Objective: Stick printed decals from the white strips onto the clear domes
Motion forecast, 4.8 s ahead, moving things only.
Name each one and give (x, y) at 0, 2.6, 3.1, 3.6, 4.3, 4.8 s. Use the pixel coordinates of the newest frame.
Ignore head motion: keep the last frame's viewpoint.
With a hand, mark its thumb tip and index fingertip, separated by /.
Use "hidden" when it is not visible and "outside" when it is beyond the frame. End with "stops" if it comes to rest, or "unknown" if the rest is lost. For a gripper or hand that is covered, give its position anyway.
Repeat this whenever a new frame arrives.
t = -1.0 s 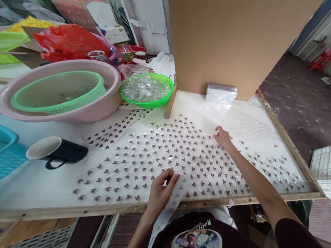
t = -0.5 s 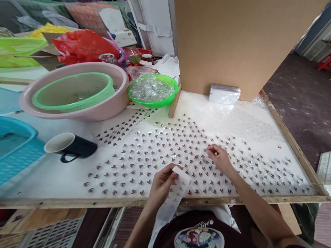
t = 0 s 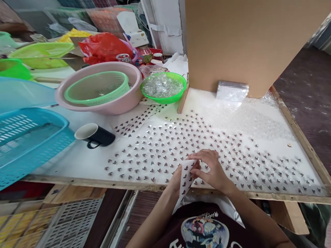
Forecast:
white strip of printed decals: (185, 180) hidden (166, 201) (195, 202) (199, 214) (187, 194)
left hand: (195, 165)/(195, 162) (211, 220)/(205, 205) (167, 191)/(165, 193) (200, 183)/(193, 193) (191, 195)/(181, 210) (192, 171)/(187, 179)

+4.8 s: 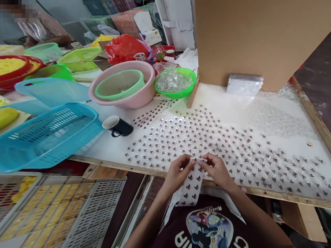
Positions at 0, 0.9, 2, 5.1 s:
left hand: (197, 162)/(192, 169) (200, 159)/(195, 168) (195, 165)/(188, 174) unknown
right hand: (198, 162)/(199, 165) (202, 156)/(205, 144) (240, 125)/(242, 116) (159, 214)/(159, 186)

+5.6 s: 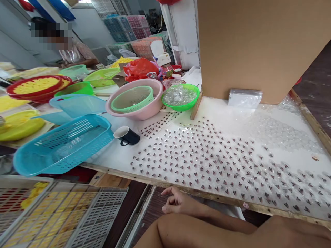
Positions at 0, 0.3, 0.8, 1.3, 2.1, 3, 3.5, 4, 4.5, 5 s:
white strip of printed decals: hidden hidden (202, 196) (192, 193) (188, 174) (197, 175) (197, 179) (201, 183) stops
right hand: (161, 227)/(162, 197) (163, 223)/(165, 195) (257, 142)/(257, 144) (261, 138)/(259, 139) (257, 144)/(257, 146) (202, 167)/(203, 168) (205, 162)/(206, 158) (209, 158)/(216, 147) (249, 132)/(255, 126) (245, 136)/(246, 128)

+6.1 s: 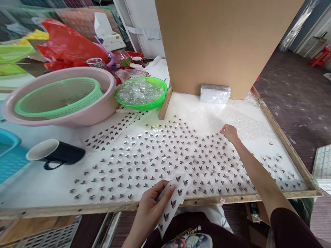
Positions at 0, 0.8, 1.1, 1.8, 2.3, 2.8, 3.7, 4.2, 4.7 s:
white strip of printed decals: (174, 200) (175, 196) (174, 196) (169, 200) (169, 205) (170, 207) (171, 208) (171, 206) (168, 195)
left hand: (176, 185)/(173, 195) (175, 183)/(171, 195) (174, 184)/(171, 194) (170, 186)/(167, 197) (169, 193)/(167, 201) (170, 197)/(169, 202) (171, 198)/(168, 205) (169, 196)/(168, 202) (165, 182)/(166, 189)
right hand: (221, 131)/(222, 131) (213, 137)/(212, 136) (211, 140)/(209, 139) (206, 145)/(203, 140) (204, 152)/(201, 144) (200, 156)/(197, 149) (196, 160)/(192, 153) (193, 158)/(191, 154) (174, 174)/(176, 173)

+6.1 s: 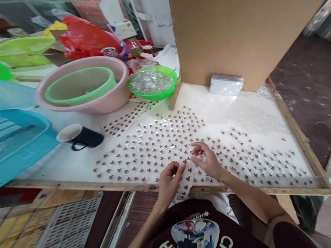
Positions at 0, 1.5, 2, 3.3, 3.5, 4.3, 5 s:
white strip of printed decals: (186, 179) (191, 178) (191, 178) (193, 178) (192, 179) (192, 179) (187, 178)
left hand: (185, 165)/(181, 174) (189, 166)/(186, 174) (189, 166)/(186, 175) (192, 166)/(188, 175) (191, 166)/(187, 175) (189, 166)/(186, 175) (182, 166)/(179, 176)
right hand: (191, 158)/(191, 149) (250, 131)/(253, 123) (260, 127)/(261, 127) (238, 132)/(236, 130) (229, 140)/(226, 133) (214, 137)/(209, 133) (181, 150)/(180, 134)

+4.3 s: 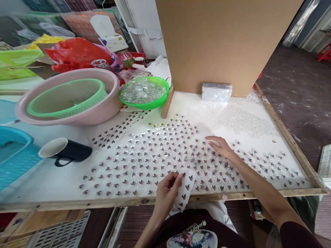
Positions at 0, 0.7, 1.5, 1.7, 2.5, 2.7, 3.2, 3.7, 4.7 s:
white strip of printed decals: (186, 189) (180, 188) (173, 187) (173, 184) (174, 180) (174, 179) (177, 181) (175, 178) (177, 194)
left hand: (182, 176)/(179, 185) (174, 176)/(173, 187) (168, 173)/(166, 185) (168, 171)/(167, 183) (169, 167)/(168, 180) (169, 167)/(168, 179) (173, 168)/(171, 180) (171, 167)/(169, 179) (177, 168)/(177, 173)
right hand: (207, 144)/(203, 140) (174, 159)/(173, 143) (177, 138)/(180, 126) (174, 142)/(175, 130) (181, 116)/(183, 110) (184, 121)/(184, 115) (188, 132)/(185, 125) (193, 119)/(192, 114) (182, 171)/(189, 178)

